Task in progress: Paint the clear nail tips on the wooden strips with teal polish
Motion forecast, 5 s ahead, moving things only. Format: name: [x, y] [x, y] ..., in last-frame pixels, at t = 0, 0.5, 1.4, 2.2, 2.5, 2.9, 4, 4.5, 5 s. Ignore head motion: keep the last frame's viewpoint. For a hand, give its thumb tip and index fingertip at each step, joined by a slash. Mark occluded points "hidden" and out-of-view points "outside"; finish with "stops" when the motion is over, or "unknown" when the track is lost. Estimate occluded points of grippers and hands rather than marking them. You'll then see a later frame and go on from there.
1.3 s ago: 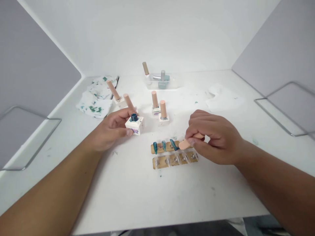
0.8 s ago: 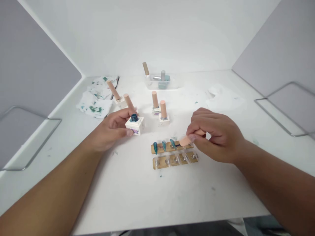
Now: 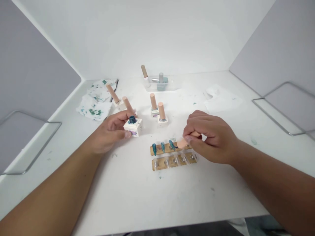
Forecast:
polish brush with peach cap handle: [185, 142] [182, 141] [185, 147] [183, 136] [185, 144] [190, 133] [191, 134] [192, 141] [192, 139]
right hand: [191, 136]/[194, 144] [188, 138]/[189, 144] [191, 142]/[194, 149] [190, 132]/[191, 139] [190, 137]/[193, 144] [194, 123]/[196, 130] [198, 131]/[201, 139] [200, 138]/[202, 145] [200, 137]/[201, 145]

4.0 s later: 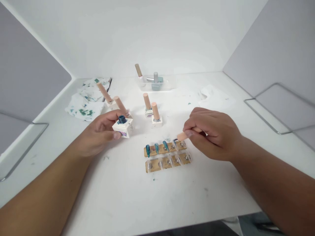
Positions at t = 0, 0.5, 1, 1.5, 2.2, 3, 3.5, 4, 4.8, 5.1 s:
polish brush with peach cap handle: [185, 135] [185, 142] [185, 140] [185, 143] [183, 147] [173, 139] [155, 144] [158, 147] [160, 147] [160, 144]
left hand: [123, 133]/[129, 121] [123, 133]/[129, 120] [123, 133]/[129, 119] [123, 132]/[130, 120] [123, 133]/[129, 120] [125, 135]/[129, 124] [126, 137]/[131, 127] [126, 136]/[130, 126] [123, 133]/[127, 123] [123, 133]/[127, 123]
right hand: [192, 132]/[194, 140] [193, 139]/[195, 146] [193, 138]/[194, 146] [193, 140]/[195, 149] [190, 144]/[193, 152] [183, 137]/[182, 142] [161, 143]/[160, 145] [163, 146]/[162, 149] [166, 141]/[161, 143] [167, 139]/[164, 142]

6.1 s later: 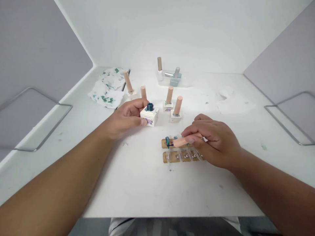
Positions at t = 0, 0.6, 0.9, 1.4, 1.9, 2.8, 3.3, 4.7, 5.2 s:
polish brush with peach cap handle: [183, 141] [184, 140] [187, 136] [221, 130] [213, 132] [207, 135] [208, 138] [214, 144] [214, 139]
right hand: [188, 136]/[187, 142] [190, 134]/[188, 140] [193, 128]/[190, 135] [228, 121]/[220, 130] [222, 129]/[215, 129] [216, 137]/[214, 140] [217, 140]/[213, 142] [224, 144]/[219, 147] [226, 140]/[222, 143]

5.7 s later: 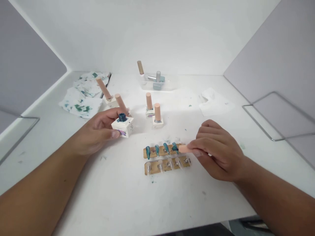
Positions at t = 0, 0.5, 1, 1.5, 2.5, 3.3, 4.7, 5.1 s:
polish brush with peach cap handle: [187, 149] [190, 151] [186, 146] [186, 148] [191, 143] [192, 145] [195, 154] [193, 151]
right hand: [198, 150]/[194, 153] [200, 150]/[195, 155] [197, 148]/[193, 152] [193, 148]/[190, 152] [202, 143]/[199, 148] [203, 146]/[201, 150] [205, 153]/[201, 159] [203, 150]/[200, 156]

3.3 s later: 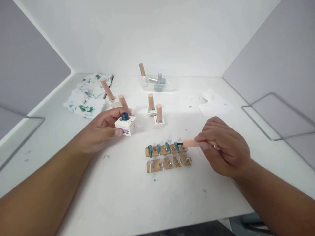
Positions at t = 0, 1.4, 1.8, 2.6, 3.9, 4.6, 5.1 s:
polish brush with peach cap handle: [192, 143] [195, 152] [193, 149] [188, 145] [195, 150] [190, 142] [192, 146]
right hand: [202, 144]/[201, 148] [204, 151]/[201, 157] [203, 148]/[200, 153] [199, 148]/[196, 152] [203, 148]/[201, 153] [200, 144]/[199, 148] [204, 146]/[201, 151]

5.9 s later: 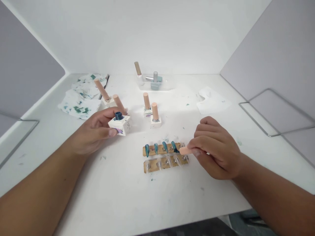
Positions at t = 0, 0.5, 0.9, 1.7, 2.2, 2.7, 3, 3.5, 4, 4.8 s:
polish brush with peach cap handle: [188, 150] [187, 151] [185, 144] [191, 149] [190, 149] [188, 147] [192, 152] [189, 149] [187, 146] [186, 147]

